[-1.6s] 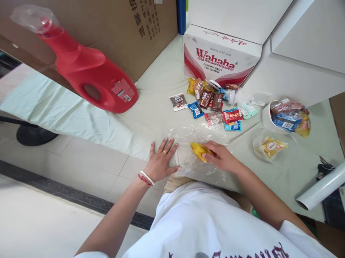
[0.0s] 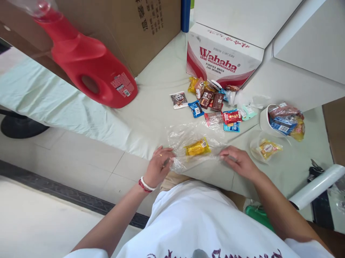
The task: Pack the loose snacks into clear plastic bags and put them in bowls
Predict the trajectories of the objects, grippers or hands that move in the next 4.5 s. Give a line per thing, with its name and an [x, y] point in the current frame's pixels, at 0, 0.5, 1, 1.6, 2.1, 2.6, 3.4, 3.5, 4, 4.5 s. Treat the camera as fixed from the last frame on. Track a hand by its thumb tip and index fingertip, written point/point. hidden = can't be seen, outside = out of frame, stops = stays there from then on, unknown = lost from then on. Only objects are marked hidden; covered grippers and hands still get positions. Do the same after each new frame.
yellow snack packet: [197, 148] [197, 148] [192, 147] [195, 145] [200, 143] [199, 138] [262, 142] [260, 142] [266, 145] [266, 145]
clear plastic sheet: [196, 145] [193, 142] [187, 143] [199, 145] [202, 144] [201, 140] [264, 142] [261, 142] [266, 145] [266, 145]
left hand: [172, 158]/[176, 159] [176, 144]/[167, 133] [178, 141]/[176, 139] [179, 145]/[175, 146] [190, 142]/[185, 133] [203, 158]/[202, 155] [184, 159]/[184, 149] [184, 159]/[185, 151] [172, 154]/[179, 157] [174, 155]/[179, 158]
right hand: [222, 157]/[218, 157] [194, 130]/[193, 120] [196, 143]/[190, 144] [201, 160]/[189, 157] [214, 145]/[216, 139] [200, 150]/[198, 140] [271, 139]/[265, 134] [271, 137]/[265, 134] [277, 125]/[272, 123] [245, 84]/[246, 93]

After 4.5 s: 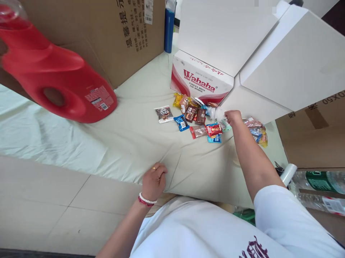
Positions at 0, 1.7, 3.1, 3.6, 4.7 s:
clear plastic sheet: hidden [204, 164] [187, 162] [201, 165] [200, 166]
right hand: [223, 103]/[224, 110] [215, 160]/[213, 162] [210, 181]/[206, 182] [204, 177]/[203, 176] [210, 166]/[209, 167]

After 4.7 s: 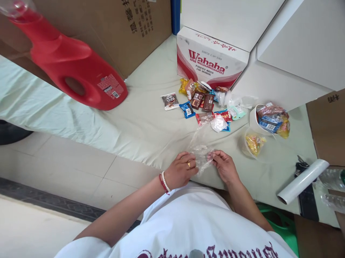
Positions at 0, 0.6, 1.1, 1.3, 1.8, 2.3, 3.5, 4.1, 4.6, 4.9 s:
clear plastic sheet: [202, 153] [200, 158] [202, 155] [203, 152] [209, 159] [209, 156] [212, 156] [211, 158] [201, 146] [191, 136]
left hand: [191, 171]/[197, 173] [193, 154]/[196, 145] [194, 153]/[193, 140] [192, 154]/[199, 147] [215, 150]/[211, 150] [214, 151]/[211, 153] [209, 155]/[210, 155] [207, 140]/[203, 143] [173, 127]/[167, 130] [166, 122]/[166, 125]
right hand: [213, 154]/[212, 155] [206, 145]/[205, 148] [213, 150]/[215, 152] [214, 152]/[213, 152] [213, 155]/[211, 144] [214, 150]/[213, 148] [220, 143]/[220, 145] [222, 147]/[220, 150] [234, 134]/[237, 135] [220, 132]/[225, 125]

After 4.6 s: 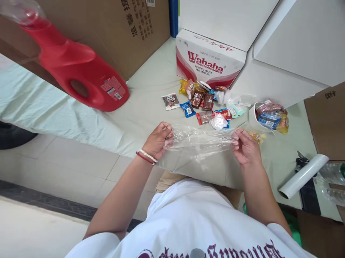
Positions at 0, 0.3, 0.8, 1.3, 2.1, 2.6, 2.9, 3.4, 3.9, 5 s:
clear plastic sheet: [202, 142] [192, 133] [189, 132] [191, 142] [188, 141] [189, 144] [189, 146] [192, 146] stops
dark brown snack packet: [197, 99] [197, 99] [197, 99] [197, 99] [197, 99] [194, 97] [195, 99] [204, 98] [190, 138] [189, 136]
dark brown snack packet: [208, 102] [208, 102] [208, 102] [208, 102] [206, 99] [206, 99] [207, 99] [207, 99] [192, 179] hidden
left hand: [175, 125]/[169, 128] [167, 121]/[168, 124] [168, 123]/[166, 115] [160, 154]/[164, 158] [176, 160]/[180, 143] [180, 163]/[182, 145] [181, 163]/[182, 146] [182, 164]/[181, 143] stops
right hand: [234, 129]/[236, 131] [220, 128]/[224, 121] [208, 140]/[203, 140] [219, 147]/[214, 147] [205, 104]/[212, 101] [189, 100]/[202, 94] [196, 100]/[204, 91] [208, 100]/[207, 93] [197, 136]/[192, 133] [189, 143]/[188, 131]

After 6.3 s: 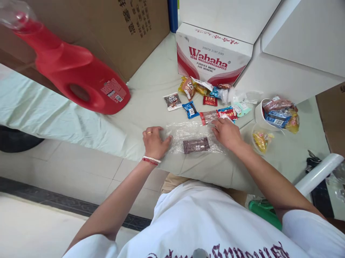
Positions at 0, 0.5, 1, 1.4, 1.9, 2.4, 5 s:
clear plastic sheet: [194, 138] [195, 140] [190, 148] [193, 146] [202, 144] [193, 143] [273, 107]
dark brown snack packet: [196, 145] [200, 143] [192, 147] [191, 146] [201, 143] [194, 142] [273, 107]
left hand: [168, 135]/[162, 131] [194, 148]/[199, 143] unknown
right hand: [212, 128]/[210, 126] [194, 127]/[194, 129] [205, 150]/[190, 149] [201, 151]/[189, 151] [214, 142]/[214, 138] [198, 147]/[194, 146] [295, 112]/[289, 113]

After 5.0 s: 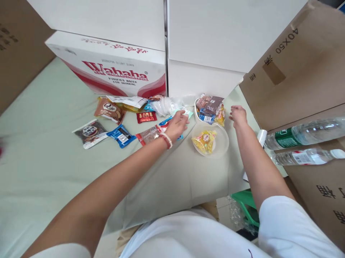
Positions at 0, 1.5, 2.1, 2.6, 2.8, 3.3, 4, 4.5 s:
yellow snack packet: [205, 142] [205, 142] [205, 142] [197, 120] [200, 124] stops
clear plastic sheet: [205, 142] [205, 142] [205, 142] [197, 120] [200, 124] stops
folded clear plastic sheet: [167, 139] [167, 139] [167, 139] [167, 139] [165, 137] [158, 171] [158, 174] [157, 179]
white bowl of snacks: [209, 111] [239, 92] [233, 94] stops
clear plastic bowl: [210, 141] [210, 141] [210, 141] [200, 120] [202, 123] stops
left hand: [188, 115]/[187, 113] [119, 201]/[120, 194] [115, 204]/[119, 199] [111, 207]/[119, 202] [109, 209]/[117, 204] [153, 172]/[156, 173] [132, 184]/[133, 186] [127, 195]/[127, 199]
right hand: [227, 106]/[224, 107] [240, 94]/[236, 93] [219, 163]/[215, 156] [194, 135]/[189, 132] [169, 143]/[168, 142] [165, 176]/[164, 176] [182, 155]/[185, 156] [184, 157]/[184, 156]

